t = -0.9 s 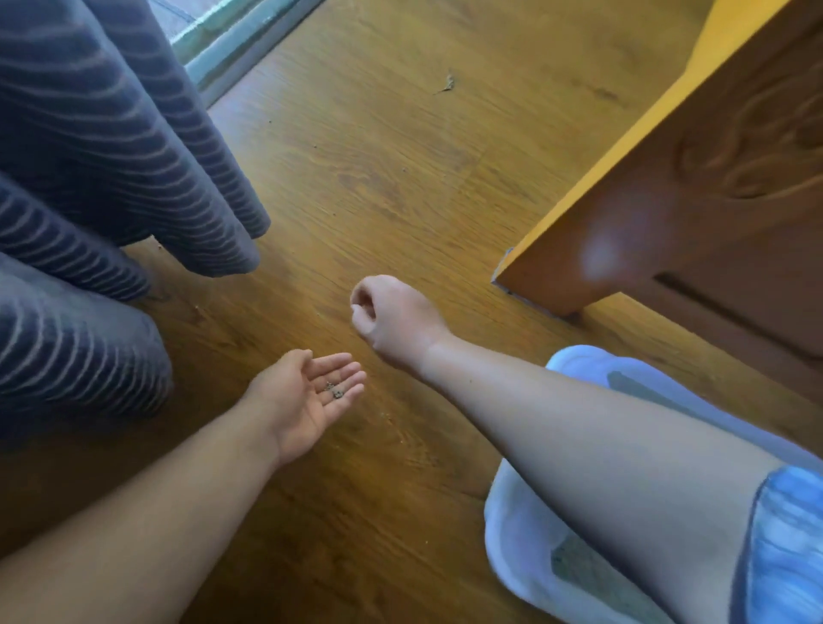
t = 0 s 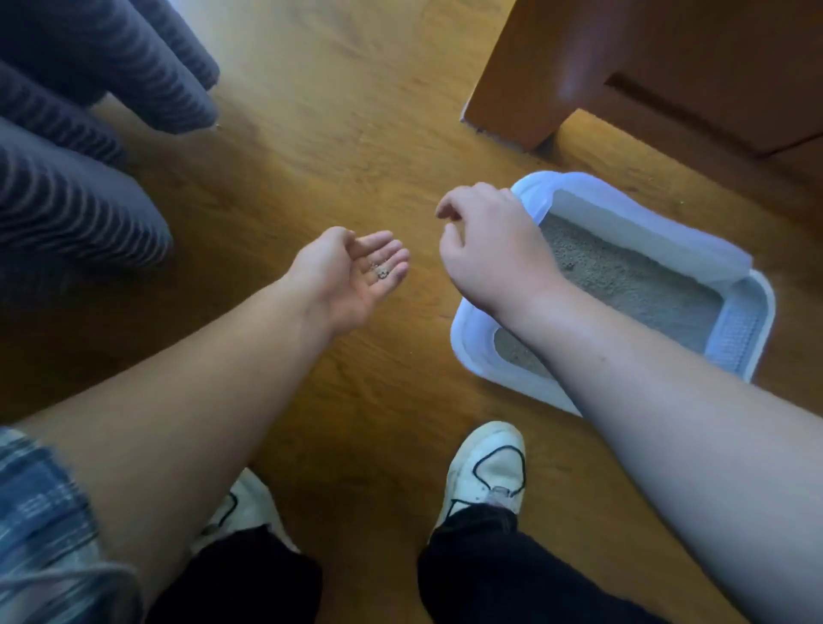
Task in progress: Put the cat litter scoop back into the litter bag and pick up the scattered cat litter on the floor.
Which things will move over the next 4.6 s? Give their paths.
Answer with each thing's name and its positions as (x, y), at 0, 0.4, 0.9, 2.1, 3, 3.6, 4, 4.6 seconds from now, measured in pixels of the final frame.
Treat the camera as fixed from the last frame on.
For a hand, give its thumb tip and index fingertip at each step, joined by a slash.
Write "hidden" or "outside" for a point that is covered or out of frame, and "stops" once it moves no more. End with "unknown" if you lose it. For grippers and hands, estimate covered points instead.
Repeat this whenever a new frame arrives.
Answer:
small gray cat litter bits: (381, 272) (167, 327) hidden hidden hidden hidden hidden hidden
left hand: (358, 245)/(392, 242) outside/(173, 168) unknown
right hand: (453, 226)/(437, 220) (699, 368)/(607, 241) unknown

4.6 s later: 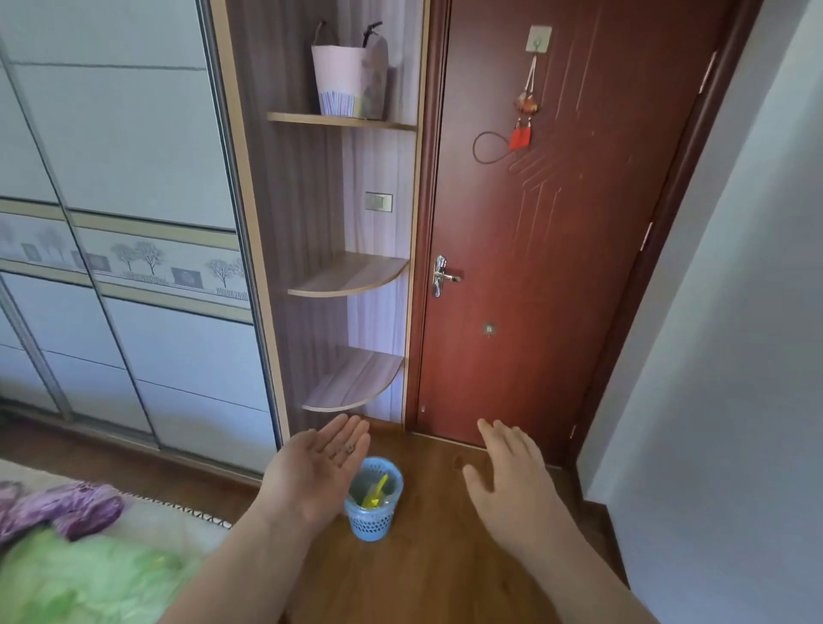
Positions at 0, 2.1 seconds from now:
left hand: (321, 438)/(349, 427) (348, 429)/(368, 435)
right hand: (470, 454)/(485, 409) (377, 425)/(374, 431)

